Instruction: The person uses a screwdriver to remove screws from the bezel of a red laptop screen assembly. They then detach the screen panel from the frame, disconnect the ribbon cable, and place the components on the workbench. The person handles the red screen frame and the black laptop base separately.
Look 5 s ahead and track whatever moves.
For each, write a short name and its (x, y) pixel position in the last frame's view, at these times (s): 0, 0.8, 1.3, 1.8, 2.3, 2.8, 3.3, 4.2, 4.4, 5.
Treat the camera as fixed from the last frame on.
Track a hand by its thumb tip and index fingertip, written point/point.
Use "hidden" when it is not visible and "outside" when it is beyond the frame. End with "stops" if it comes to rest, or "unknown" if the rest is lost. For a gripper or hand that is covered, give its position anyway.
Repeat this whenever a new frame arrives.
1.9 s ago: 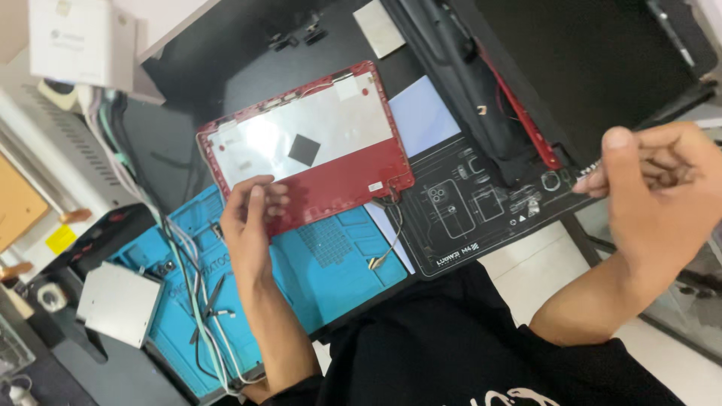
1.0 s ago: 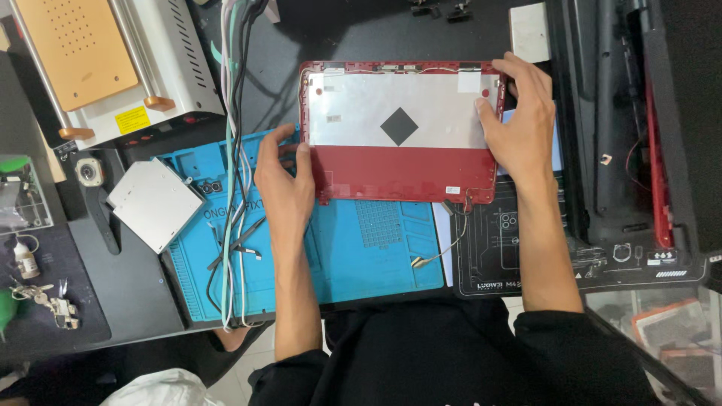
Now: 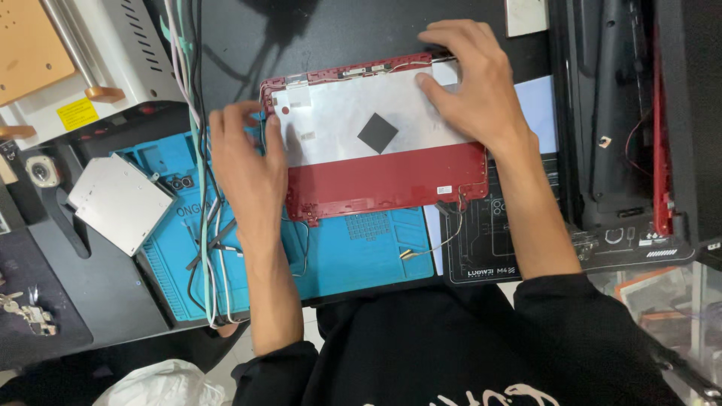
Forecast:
red laptop screen back cover: (377, 138) (384, 124) (388, 120) (389, 120) (393, 117) stops
thin antenna wires: (404, 64) (369, 64) (384, 61) (387, 65) (401, 61) (418, 54) (420, 59) (438, 46) (437, 44) (389, 40)
left hand: (273, 123)/(258, 108) (350, 73)/(339, 71) (370, 77)/(370, 72) (385, 83)/(378, 85) (402, 69)/(396, 69) (413, 58)/(409, 54) (425, 65)/(417, 63) (443, 44)/(439, 44) (443, 41)/(440, 43) (376, 41)/(370, 42)
right hand: (428, 80)/(430, 43) (407, 73)/(411, 51) (409, 74)/(414, 58) (408, 74)/(412, 59) (414, 74)/(420, 53) (447, 55)/(446, 42) (464, 48)/(459, 35) (492, 35)/(479, 21) (499, 37)/(481, 24) (446, 50)/(449, 32)

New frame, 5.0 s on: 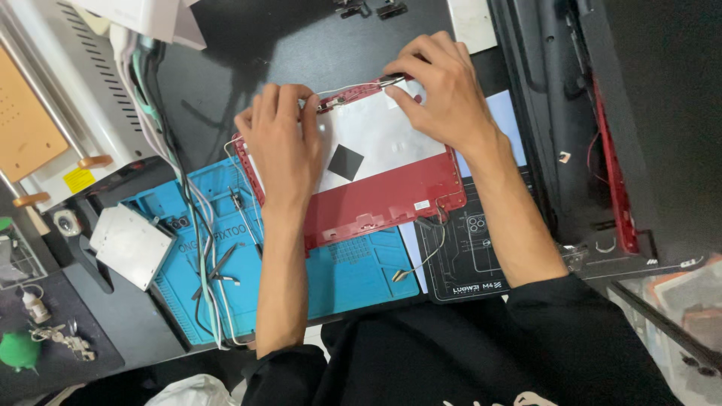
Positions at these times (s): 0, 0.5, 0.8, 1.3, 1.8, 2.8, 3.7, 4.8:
thin antenna wires: (332, 91) (194, 153) (180, 184) (162, 220) (265, 29) (275, 65) (292, 65) (309, 51)
left hand: (314, 98)/(309, 100) (129, 184)/(135, 196) (56, 260)/(68, 271) (6, 316)/(40, 315) (225, 110)/(226, 104) (244, 109)/(223, 94) (295, 142)/(291, 136) (319, 166)/(303, 132)
right hand: (389, 92)/(388, 76) (390, 93)/(386, 81) (391, 93)/(385, 82) (391, 89)/(386, 82) (385, 87)/(386, 79) (387, 82)/(391, 81) (456, 19)/(432, 10) (426, 39)/(421, 37)

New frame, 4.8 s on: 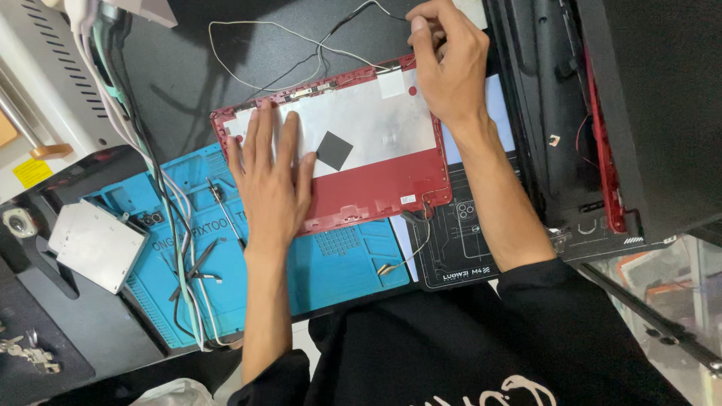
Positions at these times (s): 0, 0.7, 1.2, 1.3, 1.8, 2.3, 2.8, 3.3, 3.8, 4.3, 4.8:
display cable with gold connector: (424, 242) (424, 242) (424, 242) (424, 242) (429, 239) (420, 235) (424, 228) (426, 228) (419, 227) (412, 217) (413, 206)
left hand: (309, 154)/(291, 117) (291, 196)/(265, 165) (250, 203)/(235, 185) (257, 209)/(242, 192) (415, 266)/(408, 259) (414, 254)/(407, 245) (423, 246)/(413, 244) (423, 244)/(414, 246) (419, 243)/(408, 243) (414, 233)/(408, 232) (422, 212)/(413, 200)
right hand: (418, 20)/(413, 18) (431, 101)/(437, 69) (435, 135)/(432, 100) (436, 146)/(435, 110) (433, 221)/(435, 207) (436, 217)/(435, 205) (434, 222)/(432, 217) (440, 216)/(441, 210) (440, 220)/(437, 207) (428, 220)/(434, 205) (437, 215)/(425, 207)

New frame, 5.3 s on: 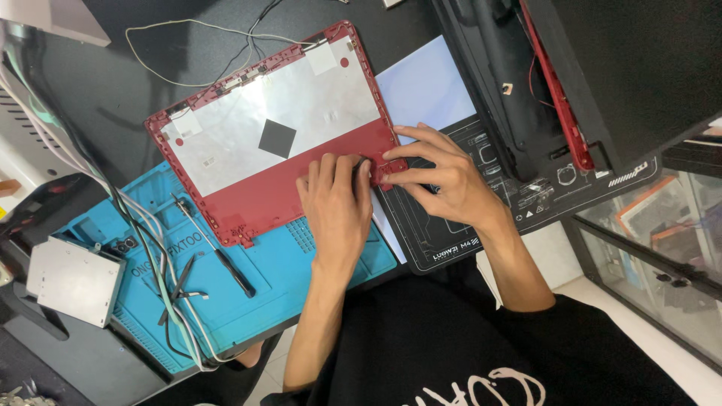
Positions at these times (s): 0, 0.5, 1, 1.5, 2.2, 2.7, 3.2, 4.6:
display cable with gold connector: (368, 167) (373, 164) (374, 158) (381, 155) (392, 161) (394, 158) (387, 147) (367, 113)
left hand: (366, 165)/(359, 163) (374, 167)/(371, 161) (377, 161)/(374, 161) (383, 153)/(373, 158) (388, 159)/(385, 159) (391, 161)/(388, 158) (389, 156)/(383, 157) (367, 114)/(361, 121)
right hand: (400, 185)/(386, 183) (400, 179)/(389, 172) (400, 179)/(390, 174) (402, 176)/(392, 168) (405, 164)/(405, 157) (405, 163)/(402, 152) (406, 164)/(395, 142) (401, 168)/(384, 118)

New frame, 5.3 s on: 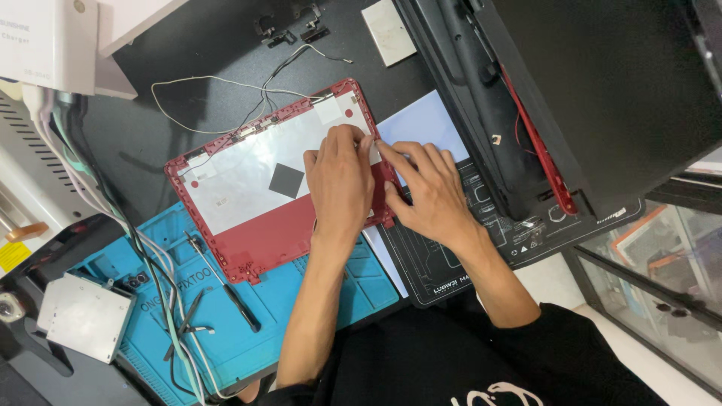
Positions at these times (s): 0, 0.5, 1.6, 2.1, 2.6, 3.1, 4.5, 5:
display cable with gold connector: (368, 138) (361, 126) (355, 109) (325, 128) (281, 157) (202, 224) (126, 346) (107, 354)
left hand: (371, 139)/(362, 145) (364, 129)/(357, 136) (355, 109)/(349, 118) (324, 132)/(327, 140) (280, 158)/(285, 159) (188, 230)/(203, 233) (93, 378)/(114, 380) (75, 385)/(90, 385)
right hand: (391, 188)/(382, 144) (386, 165)/(379, 136) (375, 136)/(365, 107) (375, 136)/(362, 104) (373, 138)/(360, 107) (370, 140)/(356, 110) (371, 142)/(359, 110) (377, 135)/(370, 103)

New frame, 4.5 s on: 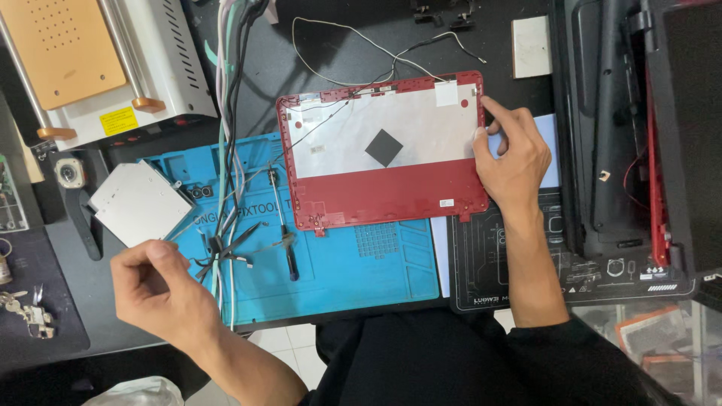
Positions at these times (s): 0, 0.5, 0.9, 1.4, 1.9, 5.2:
red laptop screen back cover: (384, 151) (388, 148) (391, 148) (408, 182) (401, 171) (676, 162)
display cable with gold connector: (186, 226) (192, 218) (350, 154) (376, 167) stops
left hand: (157, 239)/(168, 252) (171, 229)/(175, 238) (347, 183)/(342, 176) (307, 150)/(292, 104) (285, 203)/(278, 178) (641, 15)/outside
right hand: (482, 132)/(488, 98) (489, 127)/(497, 96) (481, 130)/(490, 95) (497, 132)/(486, 102) (506, 149)/(501, 113) outside

